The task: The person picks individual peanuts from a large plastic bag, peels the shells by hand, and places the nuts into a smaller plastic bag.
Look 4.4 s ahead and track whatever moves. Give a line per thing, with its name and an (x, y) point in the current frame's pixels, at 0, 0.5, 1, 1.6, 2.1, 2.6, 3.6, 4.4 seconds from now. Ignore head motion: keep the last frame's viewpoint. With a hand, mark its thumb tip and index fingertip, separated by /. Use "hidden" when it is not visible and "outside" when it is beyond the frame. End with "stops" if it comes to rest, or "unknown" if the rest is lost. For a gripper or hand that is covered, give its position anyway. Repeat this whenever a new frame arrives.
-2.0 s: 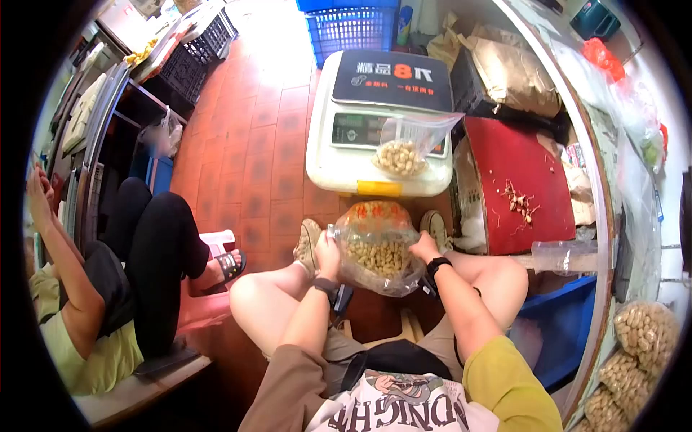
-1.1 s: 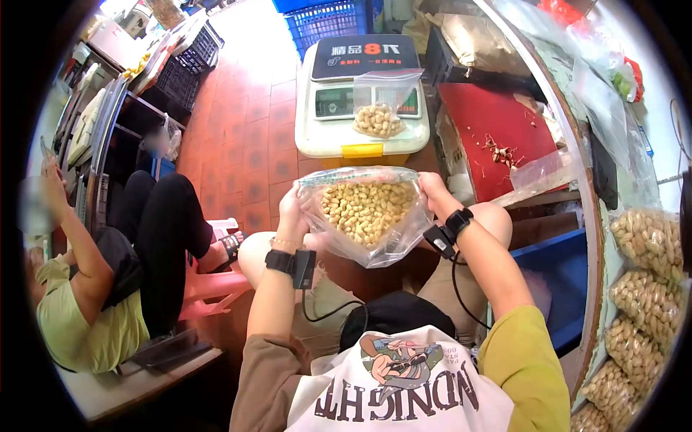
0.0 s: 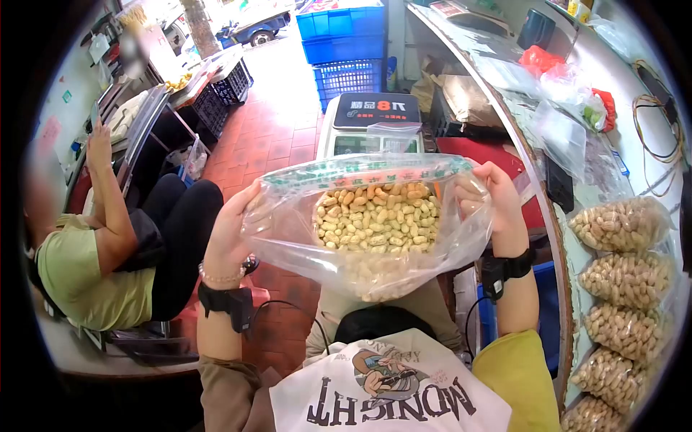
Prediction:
left hand: (257, 177)/(270, 186) (325, 209)/(321, 198) (297, 218)/(294, 188) (335, 166)/(339, 173) (322, 188)/(319, 177) (335, 170)/(328, 162) (286, 247)/(300, 240) (301, 260)/(311, 250)
right hand: (488, 169)/(476, 164) (425, 180)/(424, 165) (469, 189)/(467, 171) (403, 175)/(408, 156) (437, 177)/(442, 166) (421, 167)/(423, 165) (469, 234)/(466, 228) (449, 240)/(442, 226)

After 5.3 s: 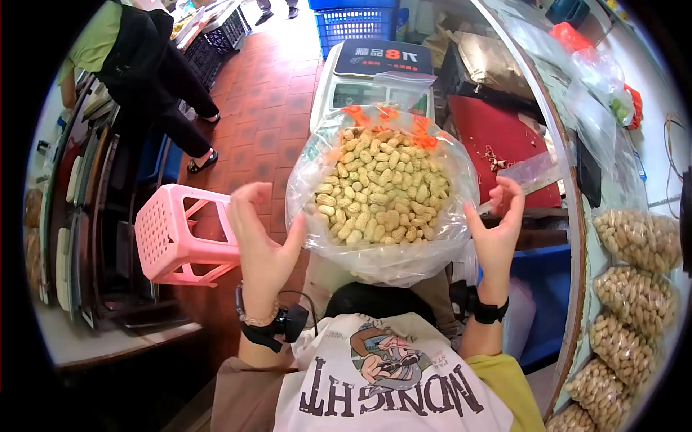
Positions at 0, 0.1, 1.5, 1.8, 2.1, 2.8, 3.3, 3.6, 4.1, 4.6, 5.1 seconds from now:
left hand: (306, 218)/(285, 189) (309, 210)/(296, 180) (382, 222)/(382, 211) (377, 230)/(382, 217) (378, 226)/(384, 216) (382, 224)/(378, 206) (382, 232)/(382, 211) (378, 273)/(382, 251) (373, 308)/(409, 292) (376, 313)/(401, 299) (377, 258)/(374, 234)
right hand: (471, 201)/(492, 176) (474, 189)/(489, 167) (392, 223)/(403, 219) (391, 220)/(399, 223) (395, 213)/(399, 215) (439, 200)/(435, 199) (471, 176)/(470, 175) (488, 161)/(484, 160) (436, 216)/(436, 204) (426, 226)/(428, 223) (414, 241)/(428, 243)

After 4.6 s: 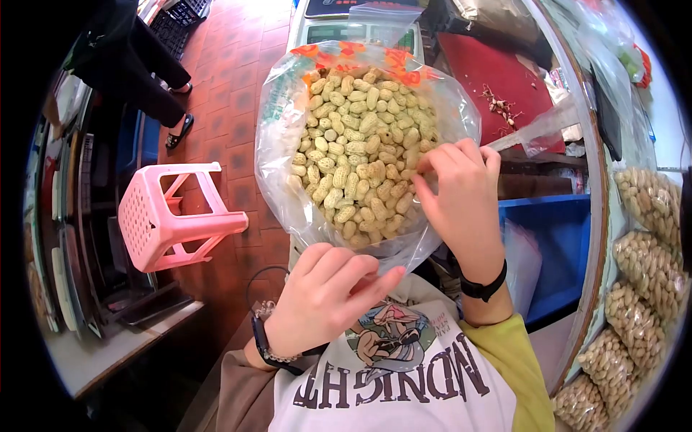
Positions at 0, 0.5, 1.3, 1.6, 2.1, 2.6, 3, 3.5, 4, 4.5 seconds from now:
large clear plastic bag of peanuts with orange print: (365, 154) (365, 154) (365, 154) (365, 154) (365, 150) (365, 149) (374, 176) (375, 176) (371, 145) (371, 145)
left hand: (369, 287)/(398, 270) (362, 223)/(354, 191) outside outside/(395, 427) (302, 45)/(317, 48) (279, 43)/(291, 34) (292, 94)/(307, 71) (276, 88)/(272, 59) (345, 216)/(366, 199) (368, 173)/(356, 124)
right hand: (423, 173)/(427, 170) (410, 195)/(429, 200) (401, 173)/(396, 150) (376, 119)/(355, 108) (396, 129)/(367, 73) (404, 149)/(393, 72) (366, 146)/(374, 127) (382, 163)/(384, 146) (404, 159)/(404, 154) (393, 135)/(384, 124)

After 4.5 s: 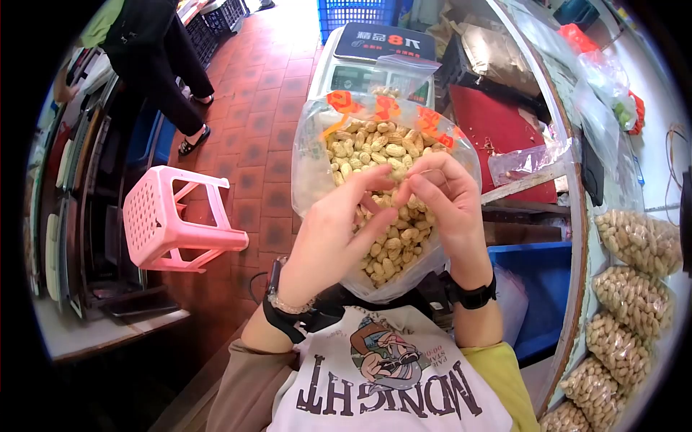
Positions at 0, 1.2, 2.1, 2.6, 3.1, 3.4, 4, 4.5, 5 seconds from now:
peanut in shell: hidden hidden hidden (388, 242) (372, 204) (374, 195) hidden hidden hidden
left hand: (390, 206)/(385, 166) (389, 228)/(388, 216) (381, 236)/(391, 227) (388, 247)/(387, 232) (357, 201)/(360, 190) (364, 198)/(366, 175) outside/(309, 365) unknown
right hand: (414, 178)/(408, 169) (406, 227)/(412, 224) (400, 234)/(404, 234) (397, 238)/(400, 236) (401, 223)/(402, 221) (406, 221)/(399, 215) (500, 189)/(497, 183) (461, 171)/(459, 170) (482, 162)/(485, 153)

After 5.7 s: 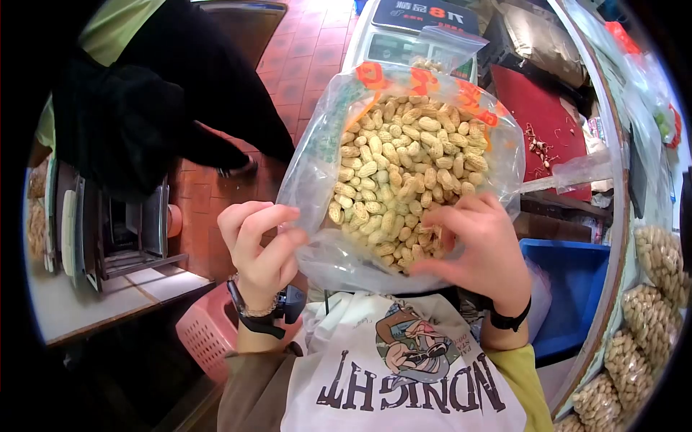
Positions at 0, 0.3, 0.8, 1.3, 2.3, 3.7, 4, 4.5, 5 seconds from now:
large clear plastic bag of peanuts with orange print: (404, 178) (408, 179) (410, 185) (411, 193) (418, 198) (420, 193) stops
left hand: (289, 234)/(297, 234) (302, 240)/(315, 236) (329, 299)/(363, 280) (345, 322)/(385, 322) (344, 330)/(375, 323) (373, 305)/(399, 270) (343, 276)/(363, 242) (353, 287)/(378, 249) (341, 293)/(366, 260)
right hand: (426, 249)/(437, 224) (402, 300)/(399, 272) (424, 207)/(396, 184) (407, 275)/(384, 268) (397, 229)/(383, 220) (406, 253)/(402, 249) (422, 244)/(421, 242) (436, 250)/(437, 245) (416, 243)/(415, 240)

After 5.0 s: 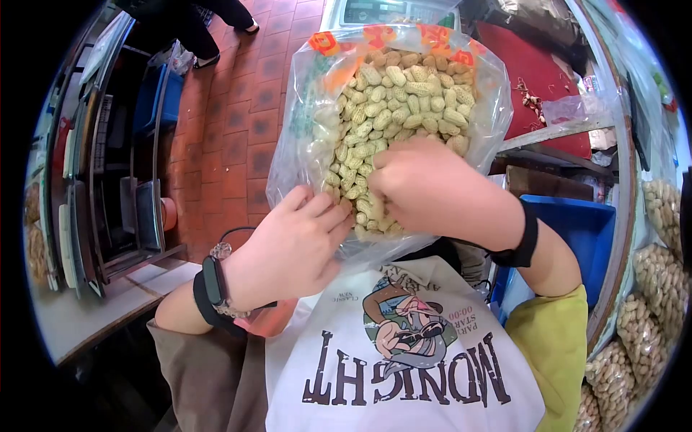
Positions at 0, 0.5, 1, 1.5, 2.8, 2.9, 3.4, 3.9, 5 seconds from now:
large clear plastic bag of peanuts with orange print: (393, 138) (393, 138) (393, 138) (393, 138) (394, 125) (394, 121) (399, 119) (396, 111) (381, 121)
small zip bag of peanuts: (418, 14) (418, 14) (418, 14) (418, 14) (418, 14) (418, 14) outside outside (448, 281)
left hand: (321, 256)/(346, 218) (313, 262)/(333, 232) (341, 253)/(340, 240) (394, 238)/(396, 229) (340, 138)/(348, 115) (341, 136)/(352, 115) (338, 129)/(351, 112) (290, 115)/(274, 86) (370, 328)/(381, 288)
right hand: (400, 195)/(398, 192) (396, 220)/(393, 214) (395, 215)/(391, 204) (412, 206)/(396, 180) (462, 43)/(467, 27) (455, 27)/(465, 10) (448, 22)/outside outside (464, 355)/(461, 360)

